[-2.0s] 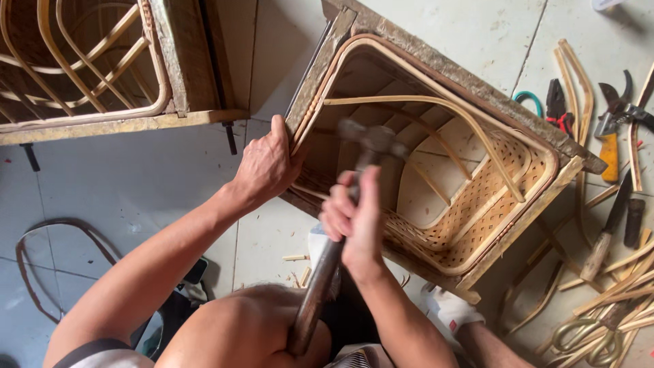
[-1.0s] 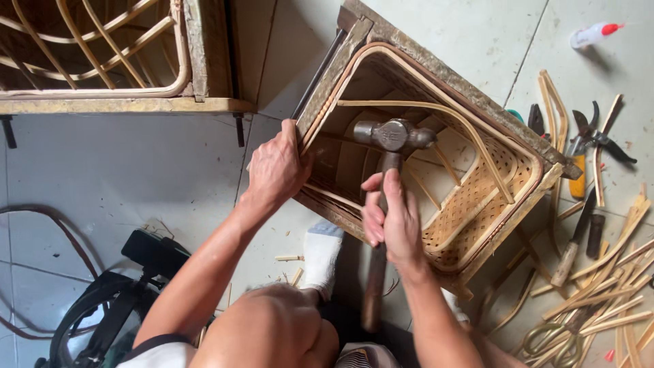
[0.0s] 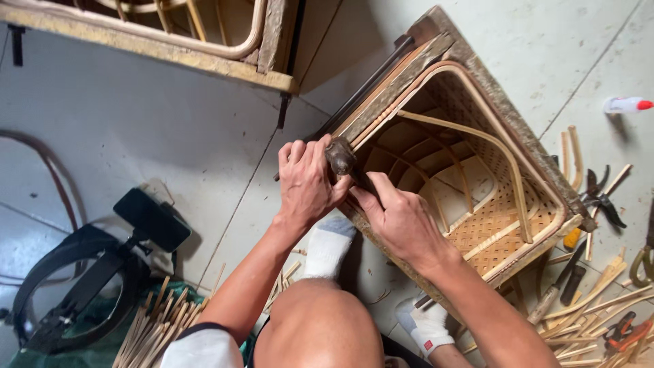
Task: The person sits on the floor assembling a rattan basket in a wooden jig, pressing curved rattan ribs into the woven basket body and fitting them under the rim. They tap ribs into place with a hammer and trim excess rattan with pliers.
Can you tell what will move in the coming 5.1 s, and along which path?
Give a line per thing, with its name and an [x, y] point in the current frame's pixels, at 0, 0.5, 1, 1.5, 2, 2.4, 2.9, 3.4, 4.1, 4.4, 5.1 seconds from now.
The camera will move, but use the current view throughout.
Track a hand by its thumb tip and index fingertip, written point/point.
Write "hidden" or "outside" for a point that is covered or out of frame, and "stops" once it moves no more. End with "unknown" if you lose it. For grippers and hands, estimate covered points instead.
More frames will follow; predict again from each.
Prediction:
ball-peen hammer: [366, 186] [415, 161] [336, 230] [393, 213] [615, 269] [592, 234] [498, 276] [470, 272] stops
rattan basket in wooden jig: [455, 169] [436, 175] [434, 179] [433, 175] [401, 181] [375, 174] [373, 173] [383, 175] [387, 182] [432, 195] [408, 174]
long curved rattan rib: [519, 290] [519, 290] [519, 290] [519, 290] [519, 290] [519, 290] [519, 290] [519, 290] [519, 290] [532, 291] [476, 161]
left hand: [346, 174]/[329, 135] [320, 200]/[298, 184] [258, 207]/[265, 194] [289, 172]/[287, 154] [512, 169]/[510, 119] [490, 161]/[488, 122] [473, 142]/[482, 119] [483, 157]/[473, 118] [477, 164]/[473, 111] [412, 135]/[432, 105] [319, 161]/[301, 135]
right hand: [364, 191]/[367, 179] [403, 167]/[393, 159] [339, 239]/[334, 213] [402, 227]/[386, 208] [606, 258]/[583, 241] [577, 217]/[553, 205] [483, 279]/[488, 268] [456, 266]/[463, 260] [493, 299]/[500, 293] [520, 269]/[527, 266] [385, 140]/[370, 111]

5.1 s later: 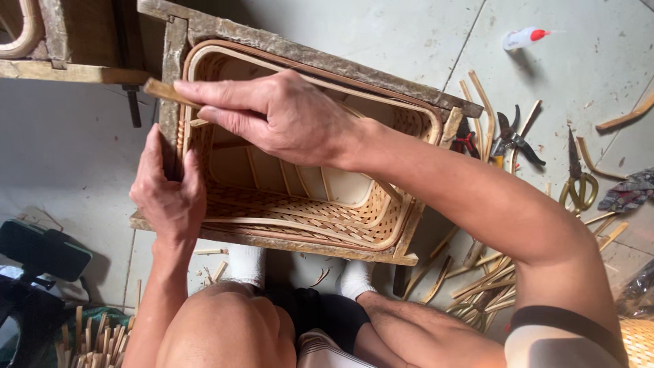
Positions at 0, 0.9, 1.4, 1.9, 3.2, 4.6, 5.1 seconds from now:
rattan basket in wooden jig: [307, 148] [315, 142] [318, 139] [300, 143] [311, 134] [316, 124] [320, 130]
long curved rattan rib: [296, 128] [309, 128] [310, 133] [288, 138] [316, 128] stops
long curved rattan rib: hidden hidden hidden hidden [308, 140] [303, 153] [289, 147]
left hand: [192, 152]/[156, 127] [188, 142]/[150, 114] [189, 153]/[187, 118] [186, 159]/[151, 124] [192, 165]/[152, 132] [190, 151]/[186, 128] [187, 154]/[170, 123]
right hand: [205, 120]/[171, 88] [229, 128]/[208, 114] [222, 143]/[208, 130] [313, 140]/[311, 101] [252, 141]/[229, 104] [228, 152]/[211, 138] [261, 150]/[232, 107]

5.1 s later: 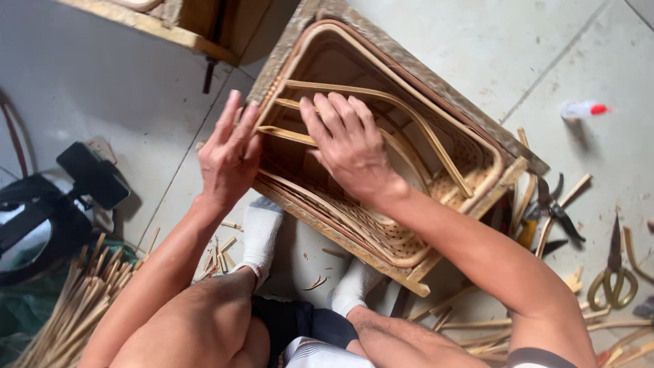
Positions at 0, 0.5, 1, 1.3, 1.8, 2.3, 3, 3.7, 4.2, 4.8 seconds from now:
rattan basket in wooden jig: [373, 148] [372, 160] [353, 160] [339, 161] [329, 161] [360, 164] [355, 159] [346, 164] [348, 166] [342, 170]
long curved rattan rib: [342, 153] [345, 162] [355, 177] stops
short curved rattan rib: hidden hidden hidden [532, 192] [523, 172] [547, 275] [460, 238] [456, 235] [448, 225] [437, 234]
left hand: [254, 134]/[252, 104] [257, 156]/[234, 116] [440, 146]/[425, 92] [430, 139]/[410, 94] [423, 141]/[408, 92] [356, 267]/[391, 232] [333, 253]/[350, 239] [331, 258]/[350, 242] [346, 241]/[344, 234] [437, 150]/[474, 155]
right hand: [317, 149]/[309, 105] [319, 178]/[327, 130] [508, 253]/[549, 241] [507, 223]/[532, 210] [522, 161]/[525, 163] [603, 241]/[637, 222] [491, 199]/[509, 181] [484, 195]/[500, 175] [457, 180]/[472, 160] [451, 183]/[463, 166]

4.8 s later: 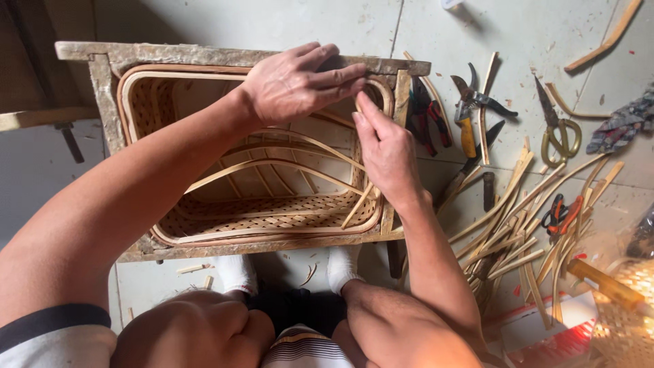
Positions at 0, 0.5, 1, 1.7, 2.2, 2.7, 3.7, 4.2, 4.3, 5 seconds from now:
rattan basket in wooden jig: [261, 155] [258, 160] [266, 156] [270, 143] [268, 144] [273, 148] [245, 148] [245, 143] [250, 141] [272, 144]
short curved rattan rib: [373, 169] [377, 140] stops
short curved rattan rib: [435, 94] [435, 94] [459, 63] [340, 151] [340, 153] [330, 151] [332, 143] stops
short curved rattan rib: [482, 107] [482, 107] [482, 107] [482, 107] [482, 107] [482, 107] [482, 107] [497, 155] [526, 168] [402, 150]
left hand: [331, 91]/[364, 78] [316, 96]/[295, 28] [317, 92]/[286, 59] [269, 235]/[283, 205] [272, 238]/[279, 218] [274, 240]/[282, 221] [267, 253]/[276, 223] [268, 252]/[276, 213] [265, 252]/[268, 211] [285, 248]/[276, 223]
right hand: [357, 116]/[361, 94] [449, 70]/[446, 68] [483, 8]/[477, 3] [351, 96]/[362, 67] [344, 107]/[354, 75] [317, 103]/[322, 74] [578, 157]/[596, 139] [502, 175]/[505, 178] [542, 184]/[546, 183] [397, 107]/[388, 79]

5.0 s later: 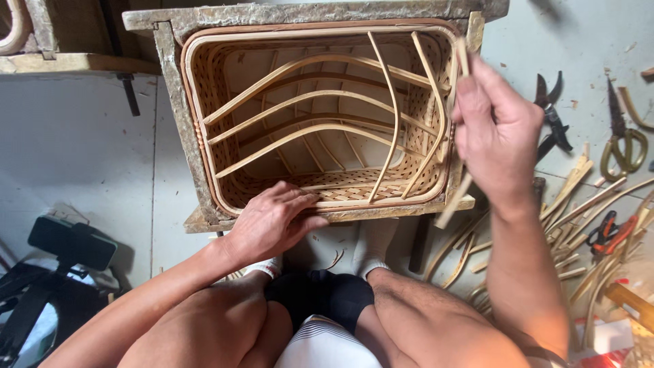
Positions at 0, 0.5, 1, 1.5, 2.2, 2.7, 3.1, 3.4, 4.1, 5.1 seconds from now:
rattan basket in wooden jig: [322, 118] [322, 119] [330, 119] [326, 118] [309, 122] [308, 116] [295, 119] [301, 122] [302, 115] [333, 123]
short curved rattan rib: [470, 133] [420, 113] [362, 121] [357, 115] [346, 129] [336, 117] stops
short curved rattan rib: [450, 243] [450, 243] [450, 243] [450, 243] [450, 243] [450, 243] [450, 243] [531, 229] [513, 248] [301, 139]
left hand: [320, 226]/[314, 199] [328, 216]/[332, 198] [305, 219]/[313, 195] [306, 187]/[313, 161] [298, 62]/[329, 36] [256, 191]/[266, 148] [261, 236]/[269, 202] [273, 237]/[278, 206] [277, 234]/[280, 205] [287, 241]/[289, 203]
right hand: [470, 86]/[464, 54] [418, 62]/[421, 25] [357, 63]/[362, 32] [343, 69]/[350, 35] [327, 81]/[327, 56] [546, 168]/[542, 165] [510, 189]/[507, 193] [527, 179]/[529, 178] [503, 250]/[507, 253] [309, 76]/[313, 42]

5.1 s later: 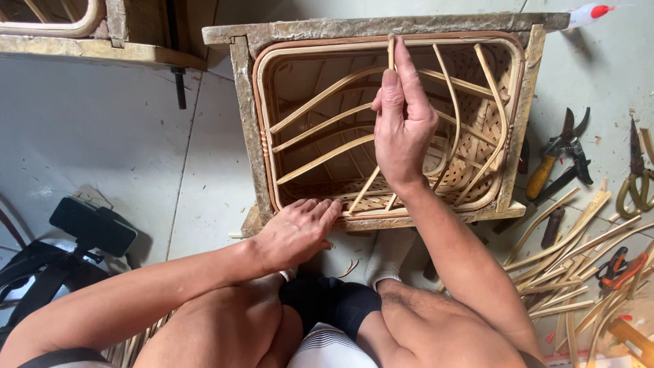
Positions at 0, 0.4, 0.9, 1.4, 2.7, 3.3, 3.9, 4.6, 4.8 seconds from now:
rattan basket in wooden jig: [386, 128] [386, 129] [389, 129] [381, 129] [359, 121] [383, 119] [392, 120] [393, 126] [383, 124]
red-handled pliers: [524, 155] [524, 155] [524, 155] [524, 155] [516, 145] [582, 176] [412, 191] [394, 200] [418, 200]
short curved rattan rib: [386, 138] [382, 129] [380, 134] [379, 140] [360, 133] [377, 126] [383, 122] [386, 126] [382, 129]
left hand: [328, 239]/[335, 200] [330, 231]/[334, 203] [329, 63]/[364, 35] [331, 71]/[352, 47] [327, 220]/[321, 208] [351, 219]/[348, 209] [362, 221]/[356, 209] [363, 222]/[360, 211] [345, 230]/[349, 196]
right hand: [388, 79]/[400, 47] [372, 84]/[381, 50] [360, 82]/[360, 56] [356, 122]/[370, 84] [500, 143]/[517, 133] [556, 199]/[556, 187] [465, 207]/[439, 169] [437, 205]/[442, 186] [473, 215]/[455, 181]

